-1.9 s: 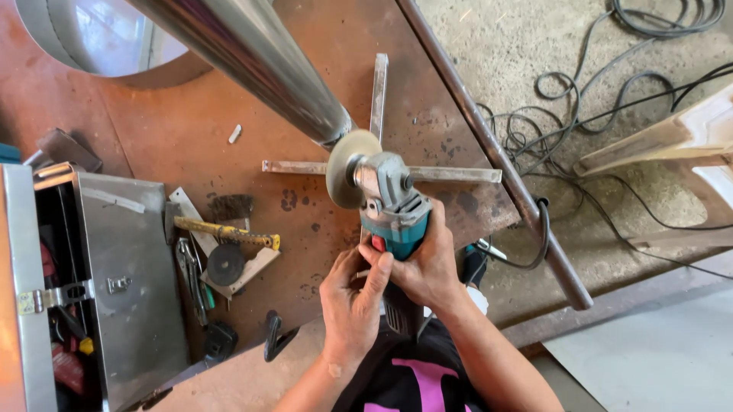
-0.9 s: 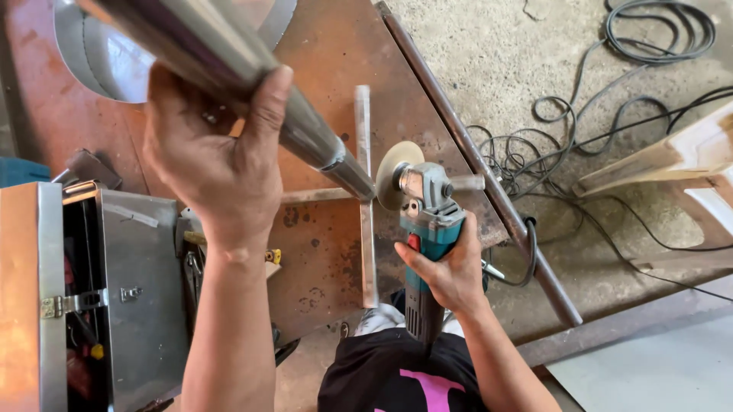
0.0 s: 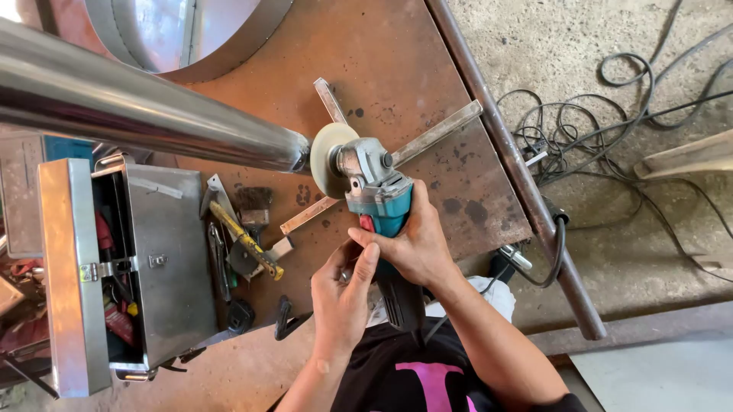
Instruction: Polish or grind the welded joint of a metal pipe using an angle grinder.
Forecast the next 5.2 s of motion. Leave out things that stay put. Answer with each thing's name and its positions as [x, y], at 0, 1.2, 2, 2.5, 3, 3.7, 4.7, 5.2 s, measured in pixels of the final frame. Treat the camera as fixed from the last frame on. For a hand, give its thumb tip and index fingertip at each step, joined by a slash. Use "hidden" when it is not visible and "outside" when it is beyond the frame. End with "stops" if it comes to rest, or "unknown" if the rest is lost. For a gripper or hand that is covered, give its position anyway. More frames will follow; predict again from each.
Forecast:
teal angle grinder: [383, 208] [369, 225] [360, 234] [359, 245] [356, 251] [359, 242] [358, 230] [353, 239]
left hand: [369, 249]/[372, 237] [355, 269]/[359, 256] [347, 274]/[348, 255] [342, 285]/[345, 267] [337, 290]/[343, 269] [351, 270]/[351, 253] [350, 256]/[342, 234] [347, 263]/[337, 239]
right hand: [354, 230]/[385, 195] [339, 247]/[374, 207] [333, 253]/[363, 212] [328, 264]/[362, 225] [323, 269]/[359, 232] [325, 259]/[364, 229] [328, 246]/[361, 217] [323, 256]/[358, 226]

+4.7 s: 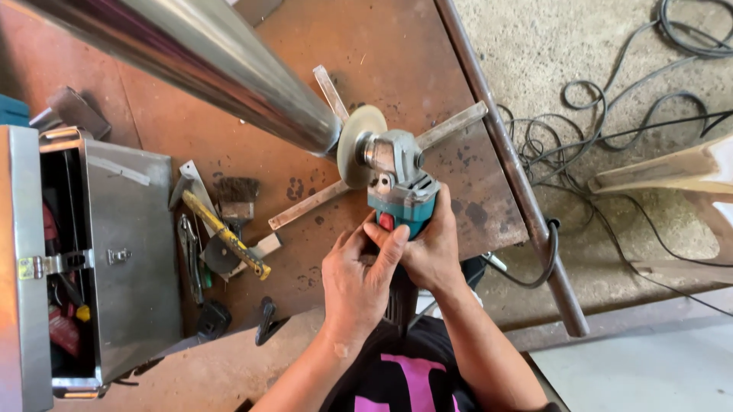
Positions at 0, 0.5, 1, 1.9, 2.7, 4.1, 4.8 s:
left hand: [403, 234]/[383, 213] [398, 242]/[377, 219] [398, 239]/[386, 228] [393, 235]/[387, 228] [391, 242]/[388, 237] [388, 244]/[384, 230] [395, 232]/[390, 230]

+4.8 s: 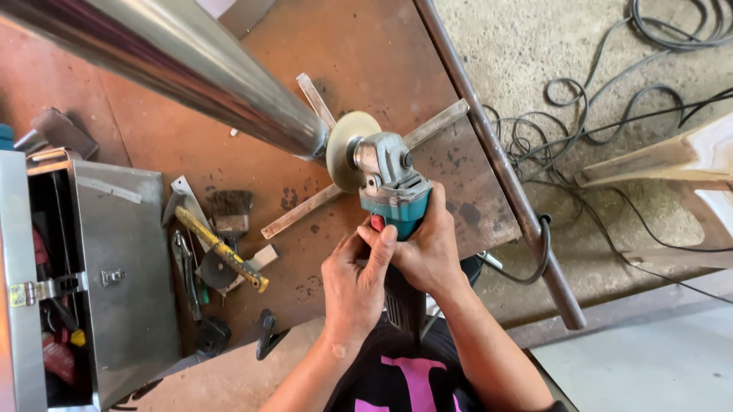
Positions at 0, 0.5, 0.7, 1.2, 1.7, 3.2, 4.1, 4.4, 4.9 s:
teal angle grinder: [396, 207] [393, 211] [394, 210] [391, 215] [390, 220] [414, 199] [415, 191] [414, 196] [411, 206]
left hand: [388, 232]/[383, 231] [383, 239]/[383, 238] [382, 240]/[385, 244] [380, 244]/[382, 245] [378, 245]/[380, 249] [402, 242]/[395, 228] [406, 237]/[395, 221] [406, 239]/[398, 224] [399, 251]/[394, 234]
right hand: [361, 226]/[401, 193] [360, 233]/[405, 199] [360, 232]/[404, 195] [357, 236]/[401, 193] [356, 238]/[401, 192] [385, 224]/[418, 184] [387, 217]/[421, 178] [387, 217]/[422, 177] [383, 228]/[418, 175]

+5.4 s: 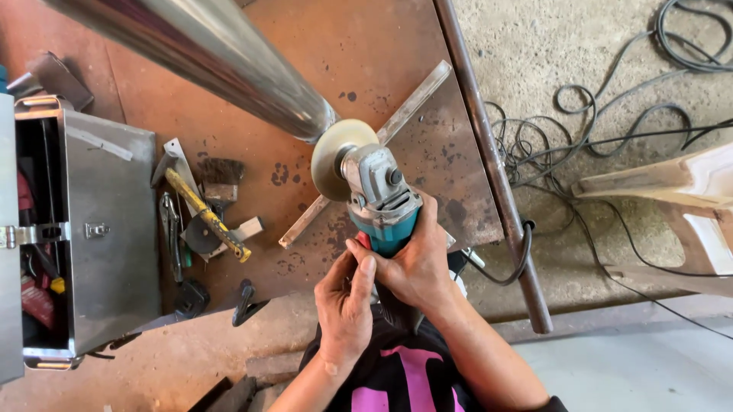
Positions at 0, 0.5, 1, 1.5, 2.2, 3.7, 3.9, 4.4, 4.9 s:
teal angle grinder: [387, 224] [382, 228] [382, 234] [396, 223] [393, 216] [403, 200] [403, 195] [416, 174] [422, 156]
steel pipe with cross-shaped base: [243, 68] [243, 68] [243, 68] [243, 68] [243, 68] [243, 68] [243, 68] [243, 68] [233, 39]
left hand: [367, 261]/[369, 241] [362, 265]/[365, 245] [370, 267]/[371, 248] [404, 246]/[392, 232] [402, 239]/[388, 226] [412, 221]/[397, 211] [413, 218]/[397, 208] [418, 197]/[404, 193] [250, 44]/[179, 22]
right hand: [352, 240]/[400, 190] [347, 243]/[393, 196] [346, 249]/[397, 204] [365, 247]/[416, 193] [364, 242]/[413, 185] [373, 226]/[417, 177] [374, 221]/[419, 170] [386, 198]/[427, 158] [393, 182]/[425, 148]

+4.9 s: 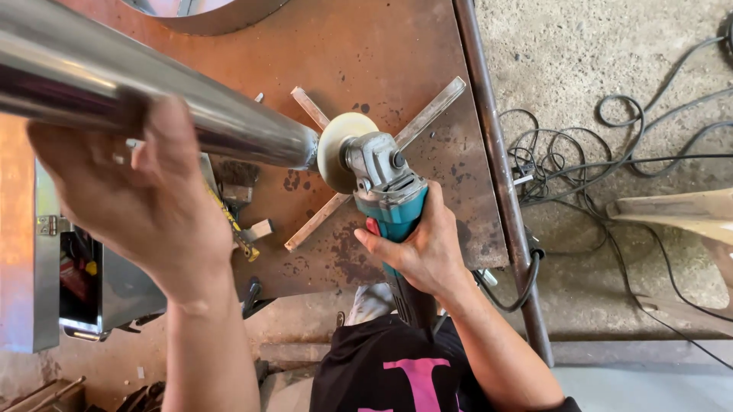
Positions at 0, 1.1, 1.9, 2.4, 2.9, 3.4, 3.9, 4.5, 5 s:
teal angle grinder: [393, 209] [389, 206] [387, 193] [389, 183] [393, 213] [380, 243] [390, 255] [376, 232] [380, 221]
steel pipe with cross-shaped base: [200, 112] [188, 130] [191, 137] [192, 130] [203, 125] [201, 133] [218, 122] [206, 127] [214, 122]
left hand: [188, 146]/[132, 123] [159, 130]/[120, 123] [159, 118]/[117, 120] [163, 115]/[121, 114] [160, 114]/[112, 97] [158, 129]/[108, 105] [141, 52]/[116, 43] [116, 41]/[109, 50] [133, 45]/[113, 38]
right hand: [361, 233]/[397, 201] [360, 233]/[393, 197] [359, 218]/[388, 175] [361, 212]/[389, 166] [361, 240]/[391, 199] [348, 271]/[379, 226] [356, 277]/[393, 248] [344, 258]/[377, 217] [348, 247]/[378, 205]

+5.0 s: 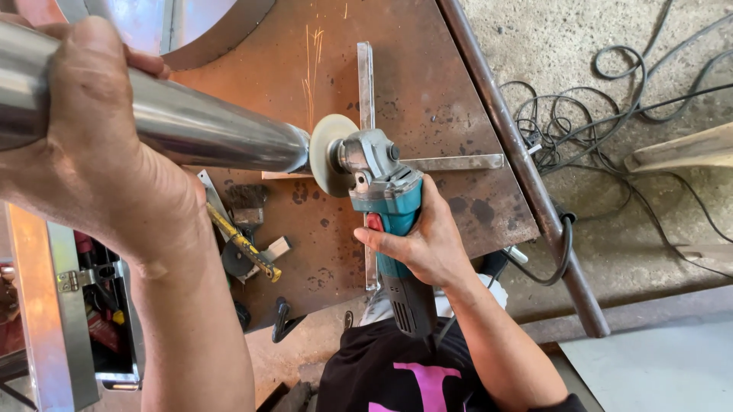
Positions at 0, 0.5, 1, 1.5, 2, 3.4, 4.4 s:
teal angle grinder: [388, 203] [389, 196] [380, 223] [373, 239] [368, 253] [395, 219] [378, 249]
steel pipe with cross-shaped base: [204, 126] [197, 131] [192, 142] [201, 156] [201, 167] [227, 130] [206, 162]
left hand: [106, 51]/[85, 46] [103, 52]/[59, 41] [85, 57]/[31, 61] [104, 60]/[101, 95] [100, 67]/[74, 103] [119, 45]/[145, 50] [112, 63]/[124, 91]
right hand: [360, 234]/[384, 188] [363, 228]/[384, 180] [351, 251]/[379, 204] [343, 267]/[373, 220] [336, 274]/[366, 231] [364, 246]/[391, 201] [343, 269]/[378, 235]

